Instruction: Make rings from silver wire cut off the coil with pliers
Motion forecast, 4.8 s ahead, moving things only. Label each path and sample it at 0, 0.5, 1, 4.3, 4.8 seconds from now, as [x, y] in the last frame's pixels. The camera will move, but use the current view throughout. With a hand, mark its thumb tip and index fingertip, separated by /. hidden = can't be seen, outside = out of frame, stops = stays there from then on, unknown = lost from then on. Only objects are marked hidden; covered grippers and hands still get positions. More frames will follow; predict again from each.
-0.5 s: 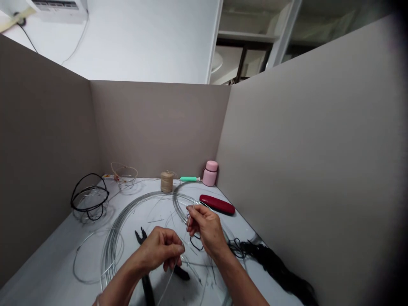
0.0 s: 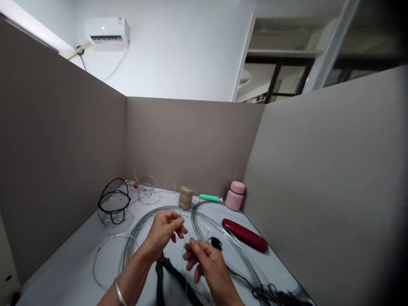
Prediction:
cut length of silver wire: [184, 238] [180, 234] [174, 228] [183, 232] [184, 241]
left hand: [185, 218]/[183, 223] [182, 212]/[179, 216] [167, 203]/[163, 208] [183, 220]/[181, 224] [185, 224]/[185, 228]
right hand: [191, 235]/[185, 246] [182, 238]/[180, 247] [177, 239]/[176, 249] unknown

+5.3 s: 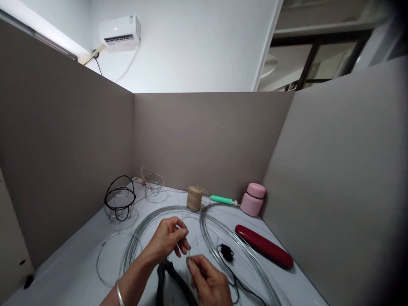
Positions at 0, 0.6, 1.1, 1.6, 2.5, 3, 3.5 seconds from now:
cut length of silver wire: [187, 251] [186, 250] [185, 246] [149, 212] [160, 267] [157, 278] [158, 278]
green-handled pliers: [166, 270] [166, 270] [166, 270] [166, 270] [165, 279] [160, 284] [158, 278]
left hand: [191, 229]/[187, 233] [188, 225]/[183, 228] [186, 220]/[182, 224] [154, 215]/[150, 218] [170, 244]/[169, 249] stops
right hand: [188, 260]/[187, 273] [187, 260]/[188, 276] [186, 258]/[185, 270] [214, 263]/[217, 277] outside/[188, 301] outside outside

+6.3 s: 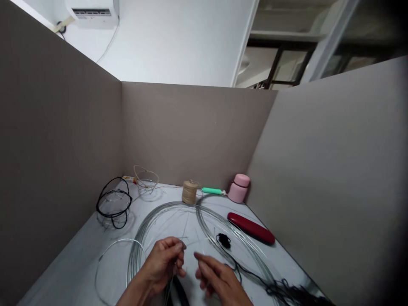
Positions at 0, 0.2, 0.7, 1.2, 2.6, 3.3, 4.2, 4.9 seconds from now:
cut length of silver wire: [182, 247] [189, 245] [191, 248] [199, 254] [203, 267] [218, 277] outside [220, 301]
left hand: [183, 242]/[183, 246] [190, 248]/[190, 254] [193, 253]/[187, 258] [199, 261]/[194, 268] [205, 268]/[202, 282] [219, 280]/[220, 298] outside outside

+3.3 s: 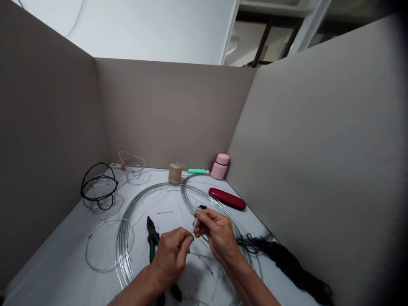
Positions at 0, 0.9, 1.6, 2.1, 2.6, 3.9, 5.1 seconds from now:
cut length of silver wire: [192, 234] [207, 255] [195, 251] [196, 249] [201, 246] [142, 225] [114, 225]
left hand: [193, 236]/[193, 249] [203, 278]/[197, 295] [199, 263]/[195, 269] [192, 272]/[192, 277] [194, 288]/[189, 291] [76, 267]/[69, 282] [88, 236]/[94, 232]
right hand: [198, 211]/[198, 219] [218, 210]/[218, 213] [212, 188]/[212, 192] [214, 189]/[216, 192] [214, 195]/[214, 198] [187, 208]/[187, 202] [138, 220]/[137, 225]

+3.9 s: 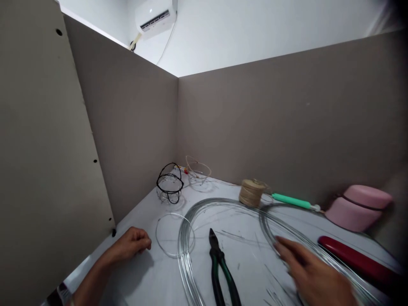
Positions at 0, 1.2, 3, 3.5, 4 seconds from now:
cut length of silver wire: [207, 238] [178, 224] [166, 254] [163, 259] [161, 264]
silver wire ring: [175, 235] [175, 235] [168, 257] [162, 261] [159, 259]
left hand: [153, 242]/[148, 251] [158, 223]/[162, 222] [161, 225]/[164, 231] [155, 251]/[161, 234] [163, 289]/[157, 234]
right hand: [273, 248]/[273, 241] [202, 231]/[200, 236] unknown

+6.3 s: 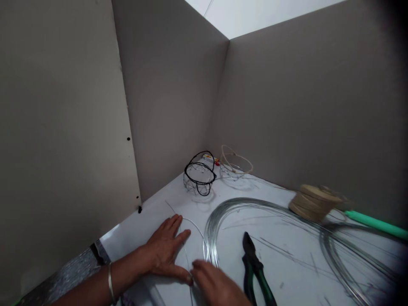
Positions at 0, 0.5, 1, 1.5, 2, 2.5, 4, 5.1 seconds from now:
cut length of silver wire: [186, 255] [185, 257] [187, 254] [187, 253] [186, 248] [186, 249] [184, 255] outside
silver wire ring: [185, 250] [187, 251] [187, 251] [187, 251] [187, 251] [187, 251] [180, 247] [183, 235]
left hand: [189, 289]/[190, 230] [191, 286]/[192, 227] [189, 284]/[192, 227] [193, 286]/[193, 230] [196, 293]/[195, 230] [196, 293]/[194, 232] [191, 284]/[183, 230] [227, 249]/[229, 246]
right hand: [207, 267]/[191, 255] [167, 203]/[170, 201] [162, 201]/[163, 197] [175, 199]/[174, 200] [181, 206]/[177, 206] [174, 199]/[175, 208] [210, 290]/[205, 285] outside

